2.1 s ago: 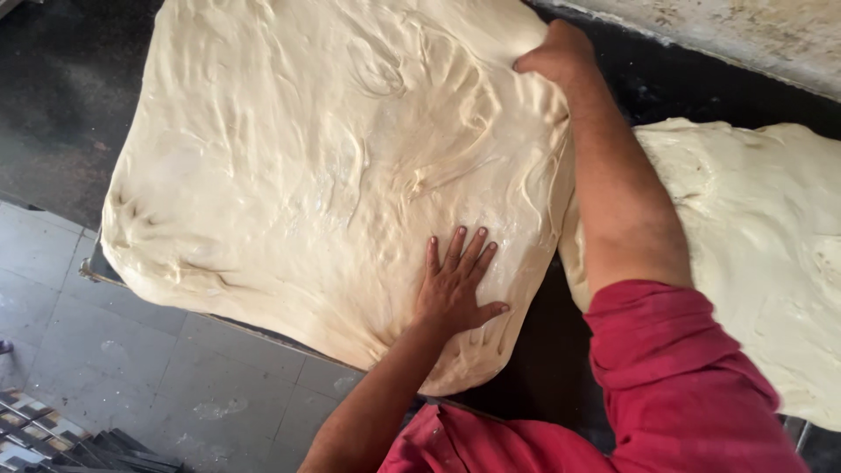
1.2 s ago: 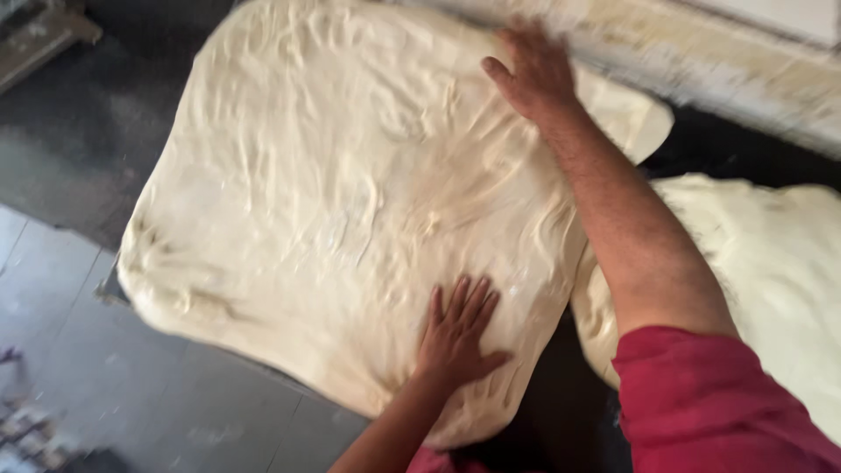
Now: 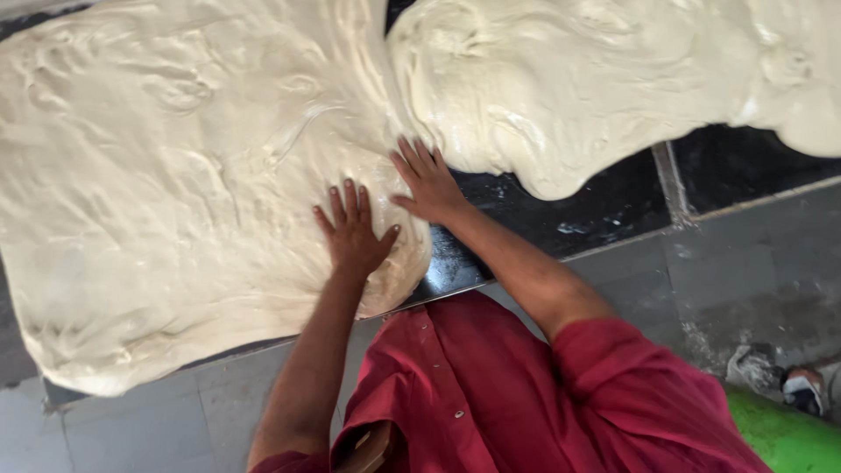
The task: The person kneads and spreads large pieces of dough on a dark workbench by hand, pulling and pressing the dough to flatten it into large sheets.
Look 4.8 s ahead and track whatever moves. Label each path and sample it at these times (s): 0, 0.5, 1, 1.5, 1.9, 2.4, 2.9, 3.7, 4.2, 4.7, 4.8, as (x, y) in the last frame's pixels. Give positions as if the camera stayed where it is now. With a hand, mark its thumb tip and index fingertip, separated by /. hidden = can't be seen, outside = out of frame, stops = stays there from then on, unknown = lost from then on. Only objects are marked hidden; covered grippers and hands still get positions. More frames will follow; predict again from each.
large flat dough sheet: (197, 177) (197, 186) (197, 186) (197, 186) (197, 186) (197, 186) (197, 186) (206, 193) (200, 190) (195, 184) (204, 189)
large swirled dough piece: (559, 79) (548, 80) (529, 63) (563, 76) (560, 84) (559, 67) (561, 79) (555, 75) (573, 75) (575, 82) (579, 90)
left hand: (398, 229)/(359, 185) (492, 203)/(498, 166) (536, 131)/(539, 104) (479, 256)/(480, 237) (494, 256)/(486, 209) (504, 211)/(500, 178) (477, 277)/(464, 231) (429, 211)/(414, 188) (418, 137)/(387, 90) (378, 34)/outside (394, 34)/outside
right hand: (390, 197)/(390, 144) (551, 210)/(577, 145) (571, 116)/(569, 85) (681, 225)/(670, 212) (559, 234)/(571, 193) (509, 207)/(507, 176) (489, 273)/(473, 234) (450, 236)/(427, 190) (408, 128)/(409, 76) (428, 34)/(424, 22) (430, 46)/(420, 23)

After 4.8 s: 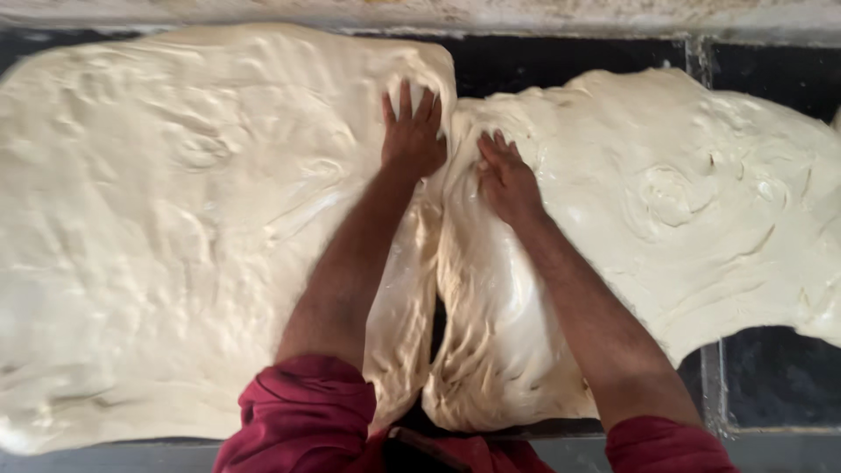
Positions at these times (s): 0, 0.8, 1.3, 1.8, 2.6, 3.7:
large flat dough sheet: (210, 230) (219, 245) (195, 241) stops
large swirled dough piece: (631, 230) (615, 229) (606, 228) (615, 240) (613, 250) (620, 238)
left hand: (447, 139)/(439, 89) (462, 195)/(435, 152) (453, 267)/(431, 222) (433, 331)/(412, 282) (478, 389)/(473, 363) (434, 387)/(411, 349)

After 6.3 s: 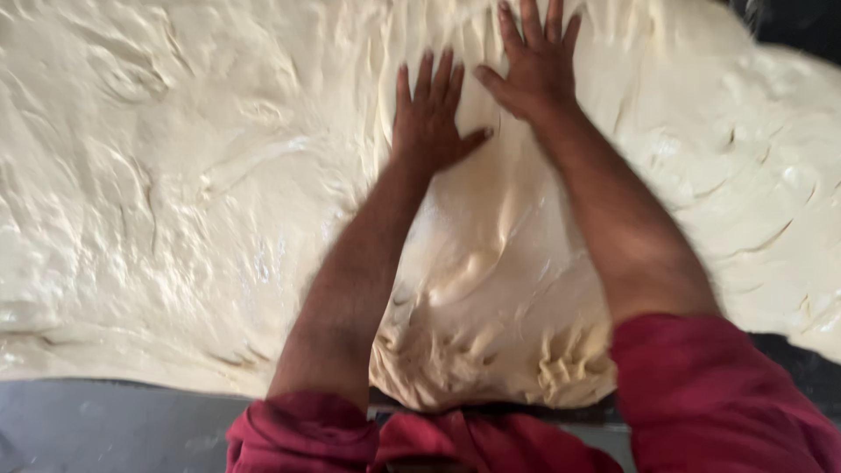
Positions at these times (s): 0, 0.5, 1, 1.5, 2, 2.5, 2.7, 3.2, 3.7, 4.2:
large swirled dough piece: (605, 177) (573, 173) (580, 198) (554, 233) (576, 239) (573, 204) (584, 188) (592, 244) (574, 207) (588, 226)
left hand: (487, 133)/(455, 62) (455, 110)/(417, 49) (423, 174)/(400, 120) (446, 289)/(449, 233) (502, 313)/(490, 261) (578, 341)/(590, 282) (565, 287)/(557, 224) (592, 411)/(610, 379) (574, 397)/(595, 369) (661, 360)/(678, 307)

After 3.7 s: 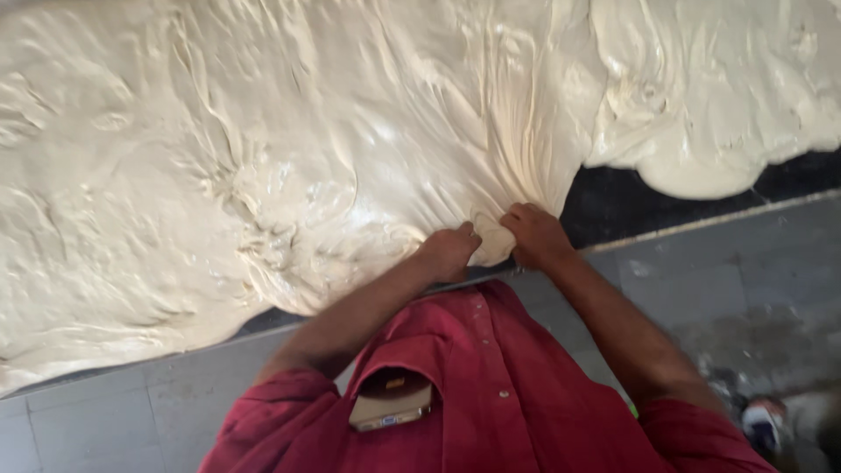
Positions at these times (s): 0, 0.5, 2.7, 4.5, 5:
large swirled dough piece: (394, 118) (393, 121) (394, 143) (385, 139) (378, 136)
thick dough piece: (716, 79) (716, 79) (716, 79) outside (808, 57)
left hand: (461, 274)/(472, 247) (490, 206)/(485, 159) (437, 11)/outside (602, 113)/(577, 66) (585, 207)/(570, 150)
right hand: (517, 243)/(502, 225) (487, 175)/(487, 143) outside (574, 78)/(592, 34) (594, 196)/(601, 142)

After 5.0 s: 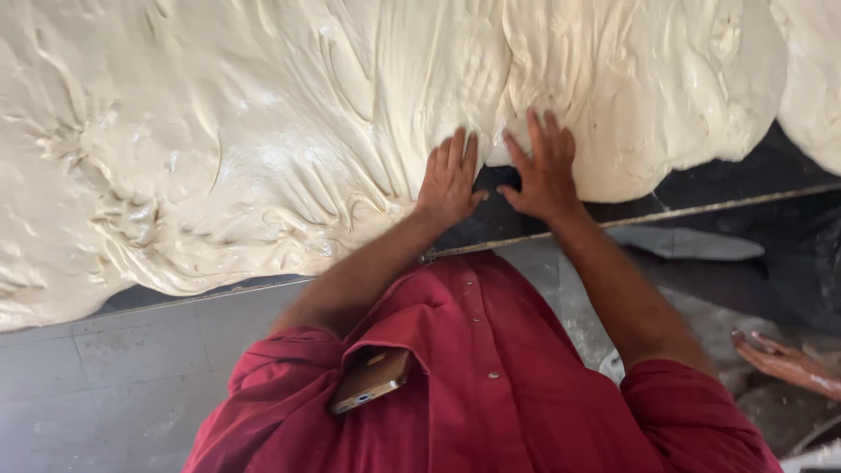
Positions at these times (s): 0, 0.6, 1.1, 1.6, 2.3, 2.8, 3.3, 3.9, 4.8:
thick dough piece: (637, 72) (630, 40) (644, 69) (634, 83) (613, 36) (615, 54) (609, 53) (590, 66) (591, 37)
left hand: (489, 192)/(475, 130) (504, 196)/(498, 168) (496, 191)/(489, 148) (546, 206)/(552, 162) (658, 201)/(650, 173) (605, 184)/(607, 139) (613, 82)/(583, 78) outside outside
right hand: (499, 181)/(506, 125) (529, 195)/(515, 181) (523, 208)/(509, 174) (571, 210)/(605, 158) (711, 186)/(695, 155) (644, 198)/(663, 164) (625, 79)/(645, 61) outside outside

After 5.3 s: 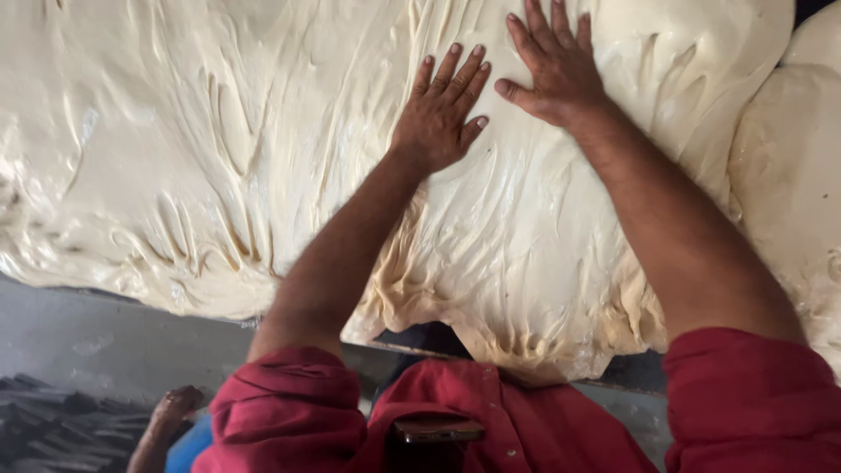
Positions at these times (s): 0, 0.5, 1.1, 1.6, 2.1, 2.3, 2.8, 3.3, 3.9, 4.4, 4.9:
thick dough piece: (565, 158) (571, 154) (556, 183) (553, 171) (575, 177) (568, 177) (558, 195) (558, 195) (558, 195) (535, 187) (536, 167)
left hand: (492, 120)/(490, 61) (494, 73)/(473, 9) (428, 209)/(421, 158) (416, 249)/(408, 202) (424, 308)/(416, 255) (435, 300)/(423, 248) (433, 302)/(412, 251) (427, 294)/(409, 244) (455, 305)/(453, 262) (591, 349)/(631, 314) (619, 334)/(662, 303)
right hand: (497, 91)/(513, 17) (482, 36)/outside (459, 175)/(501, 114) (452, 219)/(487, 169) (421, 301)/(433, 252) (471, 228)/(473, 215) (450, 151)/(454, 148) (522, 221)/(522, 221) (609, 415)/(601, 410) (640, 345)/(697, 322) (685, 336)/(748, 315)

